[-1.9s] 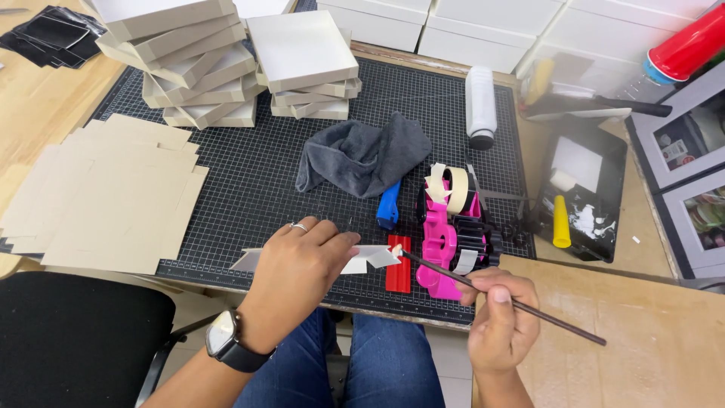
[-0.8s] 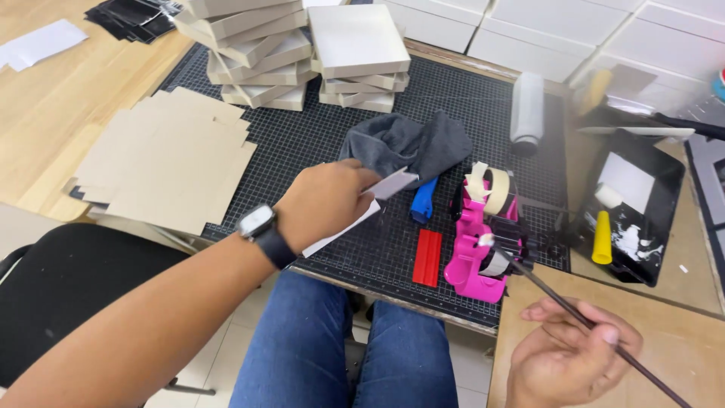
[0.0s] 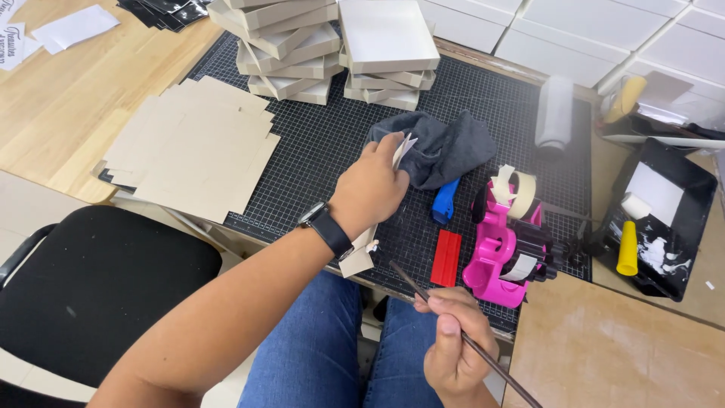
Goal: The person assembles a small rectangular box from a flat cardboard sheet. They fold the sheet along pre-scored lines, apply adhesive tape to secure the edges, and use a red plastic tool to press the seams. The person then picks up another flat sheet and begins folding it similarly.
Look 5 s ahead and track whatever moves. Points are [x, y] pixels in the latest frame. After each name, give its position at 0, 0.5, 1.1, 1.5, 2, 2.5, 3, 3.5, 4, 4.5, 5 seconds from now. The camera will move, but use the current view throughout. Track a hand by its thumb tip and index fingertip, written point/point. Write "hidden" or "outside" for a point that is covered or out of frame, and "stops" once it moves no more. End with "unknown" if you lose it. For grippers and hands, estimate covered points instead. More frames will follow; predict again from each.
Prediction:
long thin glue brush: [459, 331] [453, 332] [446, 337] [444, 341] [454, 335] [453, 332] [450, 338] [466, 348] outside [654, 281] [654, 281]
left hand: [399, 171]/[401, 135] [402, 172]/[403, 137] [403, 174]/[407, 141] [403, 174]/[406, 139] [404, 177]/[408, 143] [404, 176]/[409, 142] [405, 178]/[410, 144] [403, 177]/[408, 143] [377, 174]/[382, 165] [383, 174]/[390, 166] [395, 174]/[400, 169]
right hand: [449, 317]/[435, 304] [451, 334]/[438, 316] [452, 352]/[437, 329] [455, 351]/[437, 333] [450, 334]/[437, 317] [449, 331]/[436, 315] [448, 336]/[432, 322] [477, 360]/[457, 344] outside/[722, 305] [717, 340]/outside [355, 273]/[365, 243]

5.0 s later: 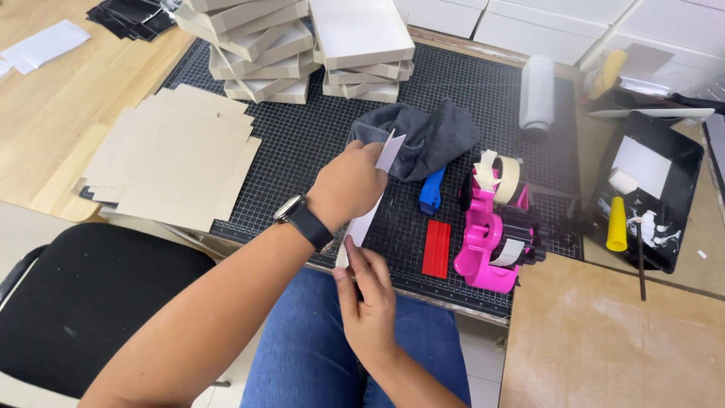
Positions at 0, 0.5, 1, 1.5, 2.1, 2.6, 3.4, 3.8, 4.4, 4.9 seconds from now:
cardboard box blank: [368, 207] [367, 212] [365, 204] [364, 205] [338, 199] [357, 220] [332, 213] stops
left hand: [375, 169]/[381, 163] [374, 170]/[381, 165] [370, 171]/[373, 151] [370, 168]/[375, 148] [340, 181]/[361, 170] [361, 207]/[375, 204] [388, 206]/[383, 209] [391, 210]/[385, 212] [392, 210]/[386, 214] [386, 214]/[382, 214]
right hand: [341, 272]/[348, 241] [387, 252]/[412, 229] [388, 139]/[436, 102] [401, 157]/[441, 134] [414, 162]/[419, 161] [425, 217]/[414, 203] [406, 230]/[407, 206] [404, 231]/[400, 197] [400, 211]/[389, 183] [420, 231]/[423, 197]

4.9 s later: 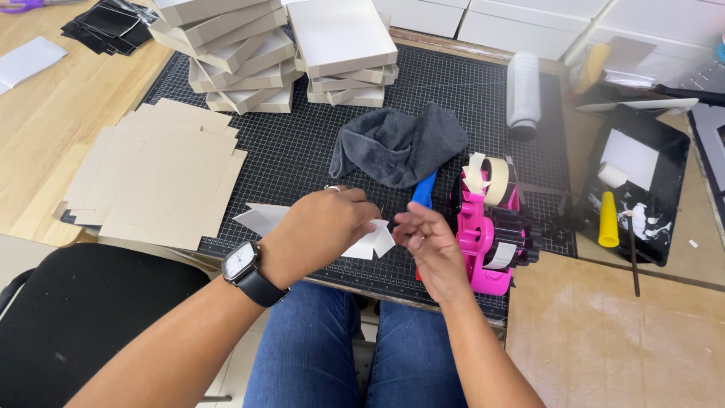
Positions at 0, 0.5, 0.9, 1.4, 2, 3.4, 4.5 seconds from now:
cardboard box blank: [317, 230] [317, 229] [316, 227] [335, 222] stops
left hand: [373, 225]/[369, 226] [373, 221]/[369, 224] [376, 222]/[381, 215] [403, 241]/[400, 232] [399, 241]/[398, 230] [398, 240]/[406, 225] [388, 261]/[402, 225]
right hand: [409, 239]/[412, 204] [385, 249]/[385, 220] [380, 249]/[385, 222] [390, 263]/[401, 238] [381, 260]/[397, 236] stops

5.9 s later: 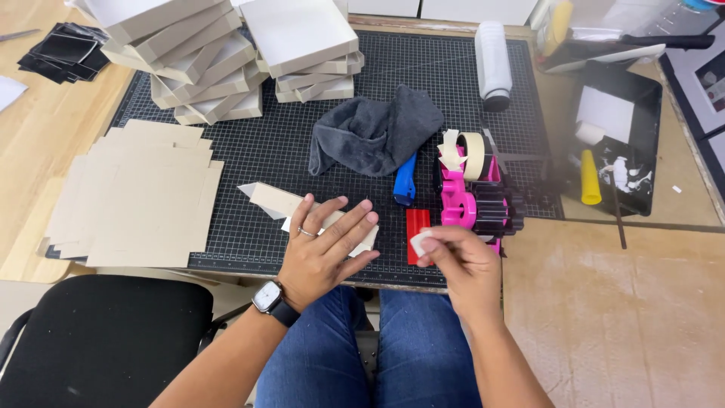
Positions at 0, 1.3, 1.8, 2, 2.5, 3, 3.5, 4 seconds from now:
small piece of masking tape: [421, 243] [376, 236] [375, 242] [372, 241] hidden hidden hidden hidden
left hand: [377, 247]/[377, 214] [377, 248]/[378, 216] [376, 252]/[378, 219] [376, 249]/[378, 215] [377, 252]/[377, 218] [377, 254]/[377, 216] [369, 238]/[380, 212] [374, 207]/[380, 190]
right hand: [426, 242]/[425, 231] [379, 240]/[382, 186] [375, 239]/[373, 212] [374, 237]/[372, 220] [377, 230]/[374, 228] [376, 244]/[382, 226] [400, 237]/[404, 206] [420, 225]/[428, 215]

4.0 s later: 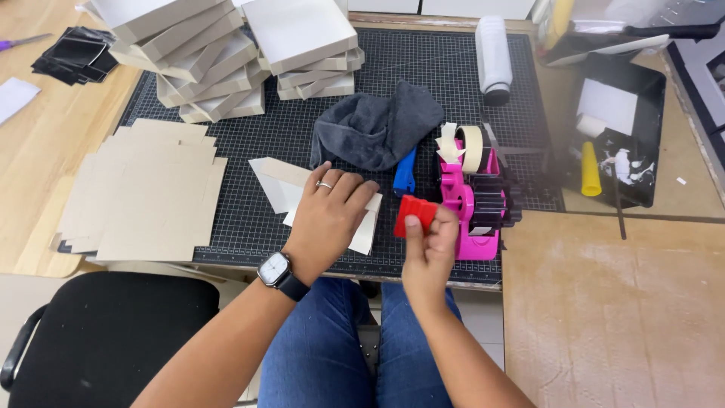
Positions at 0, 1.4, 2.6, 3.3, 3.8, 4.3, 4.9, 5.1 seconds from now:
cardboard box blank: [315, 204] [346, 241] [324, 210] [349, 190] [358, 187] [362, 184] [366, 183] [370, 182]
red plastic scraper: [416, 216] [394, 188] [407, 211] stops
left hand: [369, 201]/[375, 183] [364, 193]/[366, 182] [329, 150]/[303, 129] [368, 255]/[367, 205] [378, 245]/[387, 211] [380, 242]/[390, 209] [383, 238]/[397, 207] [387, 237]/[401, 209]
right hand: [415, 218]/[422, 208] [382, 188]/[389, 170] [301, 275]/[299, 251] [386, 243]/[380, 235] [386, 242]/[379, 237] [389, 238]/[381, 235] [391, 239]/[386, 234] [394, 240]/[400, 223]

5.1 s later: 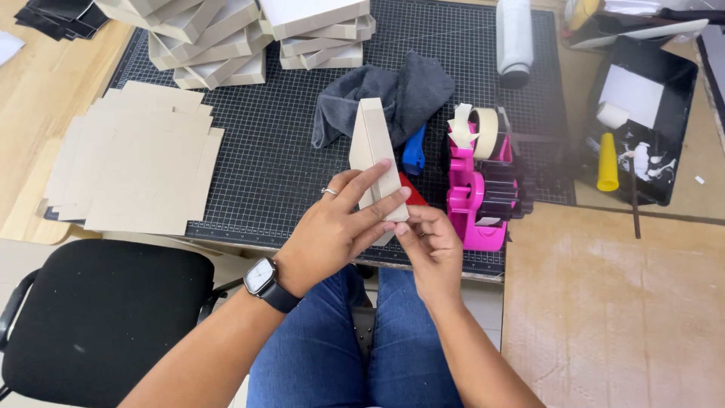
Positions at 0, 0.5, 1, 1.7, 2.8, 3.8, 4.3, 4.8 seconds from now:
small piece of masking tape: hidden hidden hidden hidden hidden [506, 188] [401, 221] [397, 219]
right hand: [398, 226]/[406, 208] [404, 226]/[407, 216] [404, 226]/[407, 217] [405, 226]/[408, 215] [545, 173]/[519, 170] [514, 186]/[520, 188] [409, 222]/[433, 187] [405, 218]/[432, 192]

